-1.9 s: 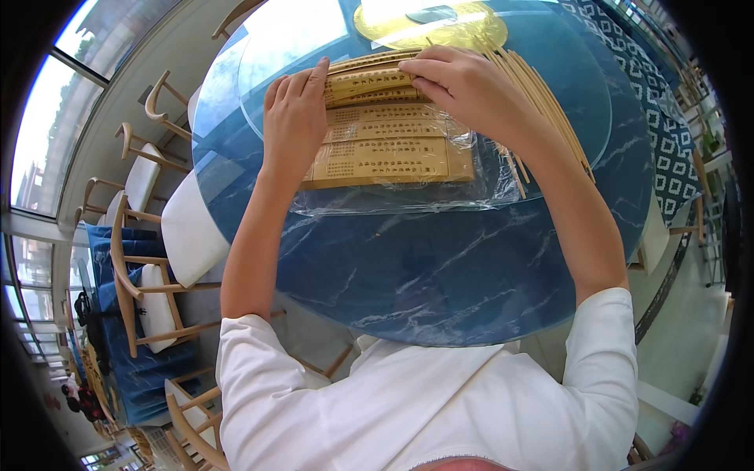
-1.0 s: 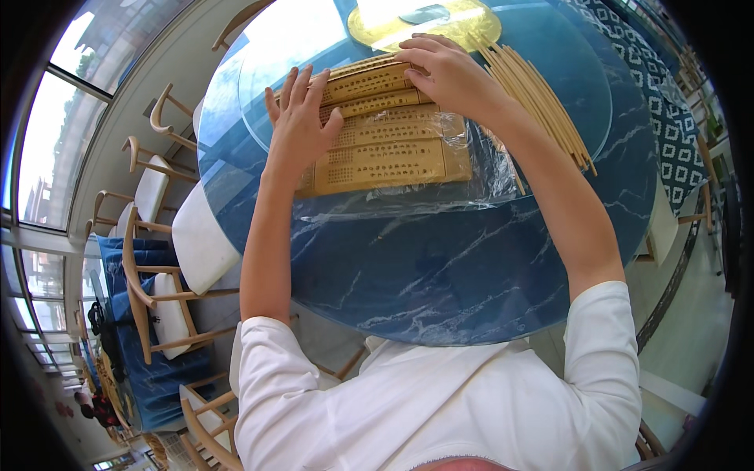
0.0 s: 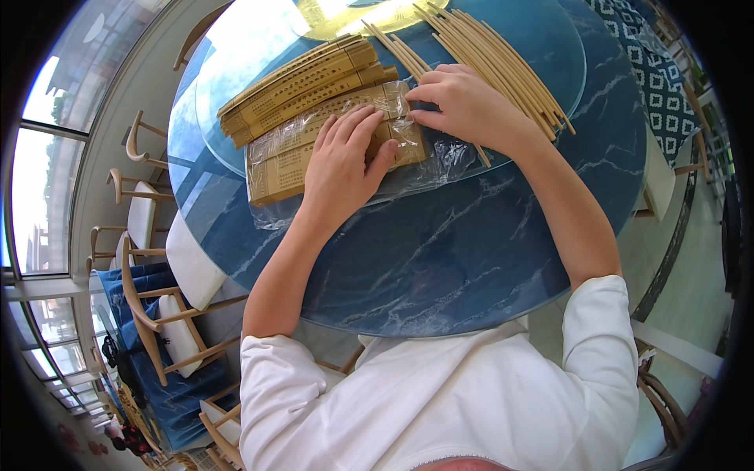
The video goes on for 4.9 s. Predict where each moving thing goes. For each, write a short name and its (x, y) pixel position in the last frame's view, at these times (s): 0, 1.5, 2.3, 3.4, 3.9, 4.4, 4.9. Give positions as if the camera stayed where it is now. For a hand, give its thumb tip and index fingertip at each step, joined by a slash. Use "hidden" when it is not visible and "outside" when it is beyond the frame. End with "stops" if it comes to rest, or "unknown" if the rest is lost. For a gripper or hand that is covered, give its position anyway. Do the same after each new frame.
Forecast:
printed brown paper chopstick sleeve: hidden hidden hidden (431, 24) (355, 114) (365, 105) (366, 100)
right hand: (413, 115)/(413, 100) (415, 109)/(409, 105) (412, 106)/(407, 107) outside (449, 69)/(450, 67) (466, 110)/(475, 103) (497, 104)/(507, 105)

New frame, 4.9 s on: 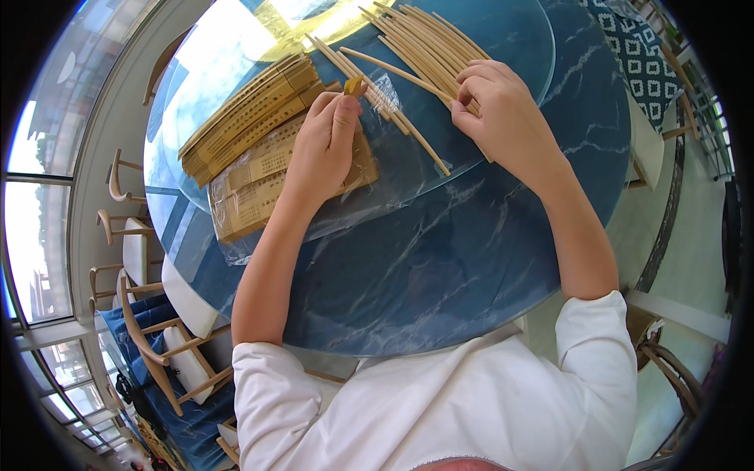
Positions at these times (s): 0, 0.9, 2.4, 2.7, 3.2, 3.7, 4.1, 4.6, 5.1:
printed brown paper chopstick sleeve: (316, 124) (315, 128) (304, 144) (301, 141) (298, 141) (303, 141) (301, 141) (300, 141) (306, 143)
bamboo chopstick: (424, 85) (443, 73) (508, 83) (507, 94) (498, 119) (508, 94) (513, 98) (505, 119) (499, 73)
left hand: (351, 99)/(364, 94) (380, 114)/(369, 97) (380, 122)/(385, 115) (380, 120)/(385, 113) (377, 123)/(376, 115) (386, 128)/(388, 115) (386, 129)/(385, 119) (385, 131)/(378, 119) (391, 134)/(395, 116)
right hand: (457, 103)/(469, 102) (457, 74)/(459, 72) (470, 91)/(456, 80) (460, 102)/(453, 87) (444, 122)/(443, 108) (454, 109)/(449, 95) (464, 107)/(455, 94) (444, 123)/(445, 109) (465, 90)/(455, 84)

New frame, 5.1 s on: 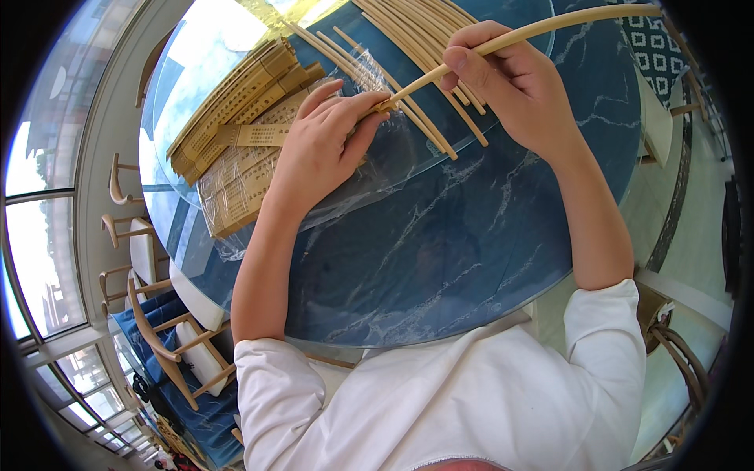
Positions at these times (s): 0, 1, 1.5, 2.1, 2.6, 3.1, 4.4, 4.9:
printed brown paper chopstick sleeve: (289, 134) (271, 142) (270, 144) (268, 141) (268, 142) stops
bamboo chopstick: (495, 44) (500, 44) (502, 52) (491, 54) (503, 62) (500, 66) (502, 68) (503, 61)
left hand: (380, 117)/(383, 97) (370, 116)/(377, 95) (365, 116)/(369, 98) (368, 129)/(365, 106) (370, 126)/(349, 119) (372, 126)/(364, 106) (361, 119)/(372, 112) (365, 126)/(381, 126)
right hand: (456, 64)/(445, 58) (467, 60)/(450, 57) (470, 64)/(452, 62) (474, 66)/(451, 66) (474, 77)/(449, 66) (463, 86)/(441, 78) stops

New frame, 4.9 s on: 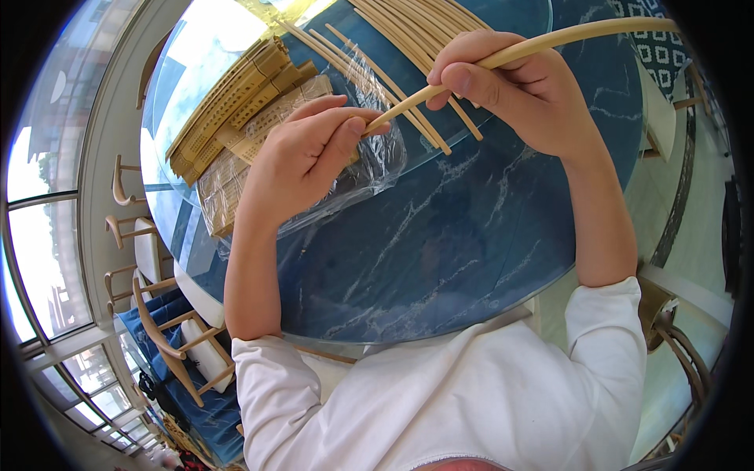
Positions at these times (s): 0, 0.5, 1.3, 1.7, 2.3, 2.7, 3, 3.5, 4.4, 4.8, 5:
printed brown paper chopstick sleeve: (264, 151) (263, 160) (257, 164) (266, 152) (260, 158) (278, 168) (274, 177) (277, 165) (285, 166) stops
bamboo chopstick: (498, 58) (478, 41) (471, 48) (461, 52) (441, 43) (400, 60) (370, 88) (337, 116) (299, 156) (293, 160) hidden
left hand: (360, 126)/(376, 125) (360, 144)/(363, 111) (365, 138)/(357, 131) (371, 139)/(370, 126) (347, 113)/(341, 106) (343, 117)/(334, 117) (343, 112)/(336, 115) (352, 115)/(344, 120) (369, 123)/(361, 129) stops
right hand: (455, 85)/(434, 80) (461, 52)/(440, 61) (448, 60)/(426, 66) (431, 72)/(413, 73) outside/(485, 7) (479, 13)/(475, 9) (457, 45)/(456, 31) (423, 81)/(414, 66) (397, 113)/(390, 100) (403, 121)/(391, 110) (420, 98)/(419, 89)

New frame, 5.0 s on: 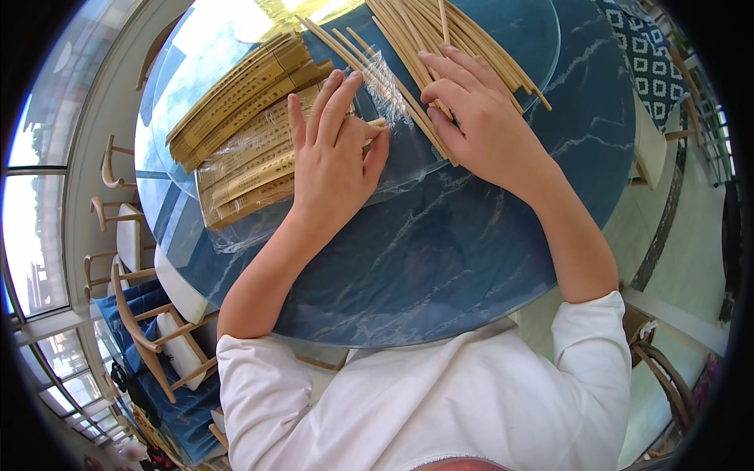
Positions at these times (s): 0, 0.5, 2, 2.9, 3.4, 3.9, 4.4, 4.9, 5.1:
printed brown paper chopstick sleeve: (293, 162) (286, 173) (273, 181) (281, 177) (278, 177) (287, 178) (287, 176) (294, 177) (294, 177)
bamboo chopstick: hidden hidden (460, 85) (473, 93) (469, 93) (463, 102) (446, 101) (435, 92) (430, 91)
left hand: (380, 131)/(370, 135) (381, 138)/(368, 117) (343, 121)/(343, 106) (346, 132)/(354, 98) (341, 131)/(351, 103) (351, 137)/(364, 109) (349, 137)/(353, 115) (344, 148)/(338, 140) (341, 144)/(335, 140)
right hand: (432, 112)/(432, 103) (428, 118)/(437, 108) (559, 75)/(549, 75) (561, 78)/(549, 76) (562, 76)/(550, 83) (541, 80)/(534, 88) (483, 89)/(486, 82) (495, 79)/(489, 68) (490, 69)/(484, 55)

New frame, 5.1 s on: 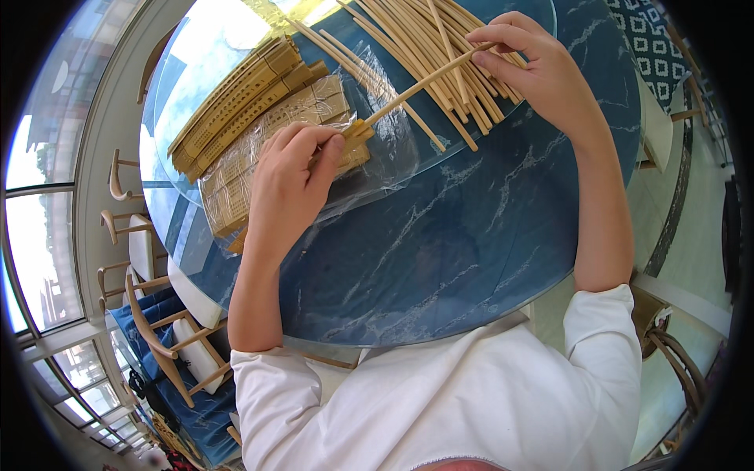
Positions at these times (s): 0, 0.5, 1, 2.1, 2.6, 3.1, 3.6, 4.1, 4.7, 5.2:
printed brown paper chopstick sleeve: (292, 180) (290, 179) (293, 187) (306, 191) (310, 189) (314, 206) (310, 191) (307, 134) stops
bamboo chopstick: (422, 84) (377, 109) hidden hidden hidden hidden hidden hidden hidden hidden
left hand: (336, 144)/(330, 141) (330, 137)/(327, 139) (338, 141)/(334, 139) (336, 150)/(339, 139) (346, 141)/(341, 123) (331, 212)/(296, 176) (306, 200)/(304, 182) (286, 161)/(243, 141) (283, 161)/(246, 143) (284, 161)/(249, 143)
right hand: (480, 57)/(474, 42) (454, 69)/(444, 46) (365, 190)/(348, 113) (355, 224)/(329, 165) (362, 180)/(352, 128) (373, 187)/(353, 151) (385, 163)/(372, 156) (402, 115)/(390, 77) (402, 125)/(389, 79) (395, 131)/(387, 88)

